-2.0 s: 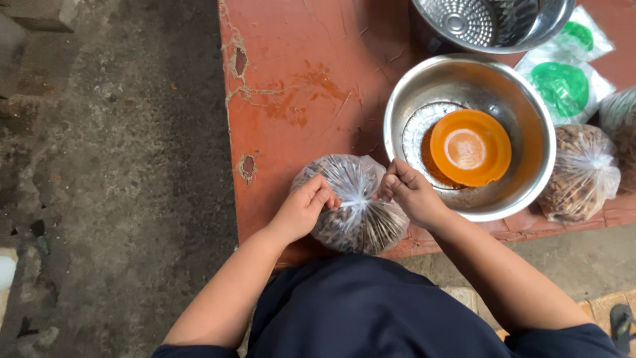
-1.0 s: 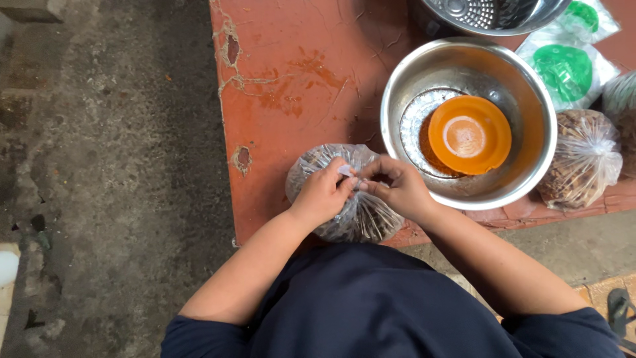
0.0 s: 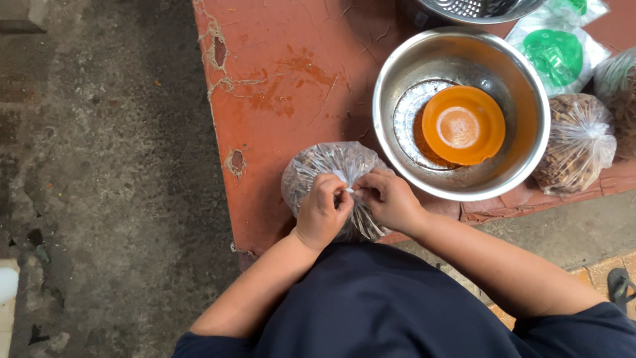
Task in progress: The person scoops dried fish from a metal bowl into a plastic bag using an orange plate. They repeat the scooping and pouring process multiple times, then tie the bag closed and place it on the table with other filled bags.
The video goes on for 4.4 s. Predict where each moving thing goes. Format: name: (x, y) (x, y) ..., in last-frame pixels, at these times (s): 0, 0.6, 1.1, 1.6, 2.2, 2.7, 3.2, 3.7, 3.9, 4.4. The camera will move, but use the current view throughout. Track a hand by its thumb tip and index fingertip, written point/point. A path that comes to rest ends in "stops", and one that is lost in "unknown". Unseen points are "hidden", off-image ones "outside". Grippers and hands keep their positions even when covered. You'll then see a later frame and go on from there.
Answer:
clear bag of dark dried fish: (336, 191) (345, 189) (349, 190) (351, 190) (351, 190) (351, 190) (351, 190) (351, 190) (345, 198) (421, 192)
plain steel bowl: (461, 113) (461, 113) (461, 113) (461, 113) (477, 136) (305, 37) (304, 19) (274, 19) stops
orange plate: (463, 125) (463, 125) (463, 125) (463, 125) (475, 140) (326, 40) (308, 16) (283, 16) stops
left hand: (347, 189)/(341, 181) (355, 198)/(349, 197) (346, 193)/(341, 192) (284, 182)/(279, 173) (292, 187)/(289, 181) (288, 188)/(284, 181) (284, 201)/(281, 193) (270, 184)/(274, 183) (265, 179)/(281, 181) (336, 162)/(337, 158)
right hand: (358, 193)/(357, 189) (355, 195)/(353, 192) (370, 189)/(366, 181) (494, 194)/(493, 194) (506, 195)/(501, 192) (386, 86)/(381, 82) (352, 64)/(351, 62) (402, 163)/(399, 167) (395, 200)/(377, 201) (457, 192)/(425, 184)

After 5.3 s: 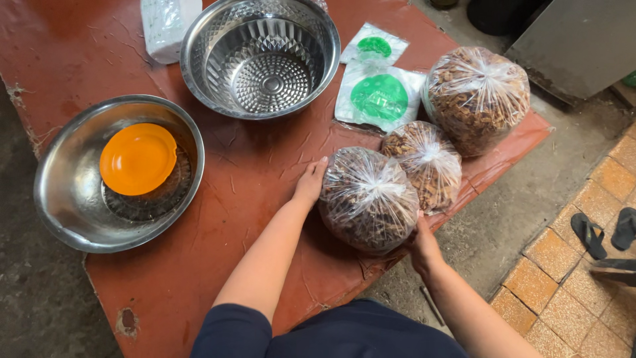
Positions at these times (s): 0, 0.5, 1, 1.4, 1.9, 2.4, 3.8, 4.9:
clear bag of dark dried fish: (369, 200) (353, 203) (353, 203) (353, 203) (353, 203) (353, 219) (353, 206) (353, 206)
small plastic packet with green logo: (374, 48) (374, 48) (374, 48) (373, 38) (367, 109) (375, 100) stops
small bag of brown dried fish: (425, 165) (425, 165) (425, 165) (425, 165) (425, 165) (425, 165) (495, 200) (409, 154)
crumpled empty plastic bag: (372, 175) (372, 175) (372, 175) (372, 175) (372, 175) (372, 175) (396, 167) (323, 140)
left hand: (323, 162)/(322, 164) (282, 245)/(281, 236) (251, 287)/(250, 284) (248, 282)/(243, 274) (310, 231)/(296, 208) (324, 192)/(309, 181) (361, 159)/(358, 158) (294, 157)/(289, 152)
right hand: (422, 211)/(403, 208) (359, 109)/(366, 97) (368, 78)/(377, 61) (393, 40)/(394, 43) (394, 133)/(392, 124) (369, 208)/(366, 183) (527, 199)/(535, 194) (431, 171)/(441, 153)

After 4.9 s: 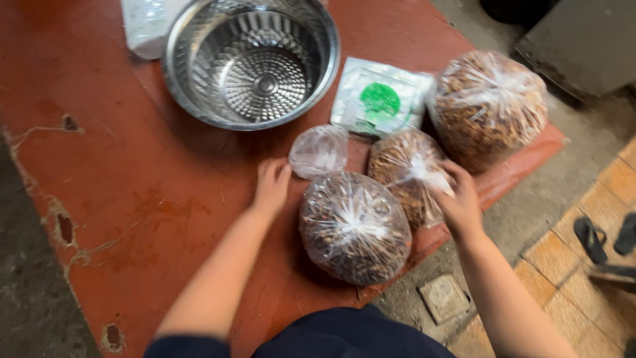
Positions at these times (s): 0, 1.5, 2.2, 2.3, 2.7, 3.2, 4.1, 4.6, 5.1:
perforated steel colander: (251, 58) (192, 150) (117, 340) (121, 334) (104, 311) stops
left hand: (288, 169)/(283, 163) (201, 219)/(201, 212) outside/(173, 355) outside/(180, 348) outside/(229, 343) (283, 294)/(263, 273) unknown
right hand: (433, 191)/(444, 172) (462, 219)/(449, 223) (373, 202)/(370, 194) (355, 202)/(351, 193) (286, 251)/(279, 238) (309, 102)/(308, 96) outside outside outside

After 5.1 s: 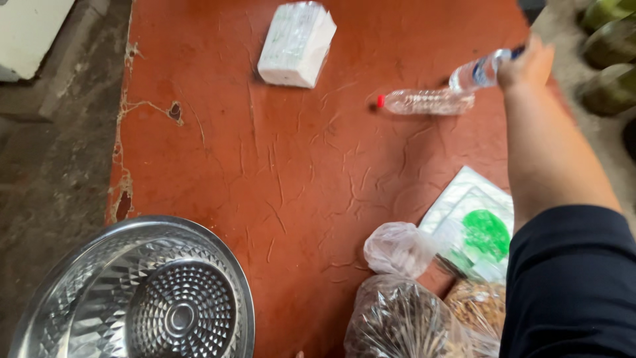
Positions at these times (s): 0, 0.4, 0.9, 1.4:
water bottle with blue cap: (485, 71) (557, 131) outside outside
left hand: (322, 357)/(307, 333) outside/(309, 348) outside outside
right hand: (512, 56)/(521, 47) (602, 105)/(615, 99) outside outside

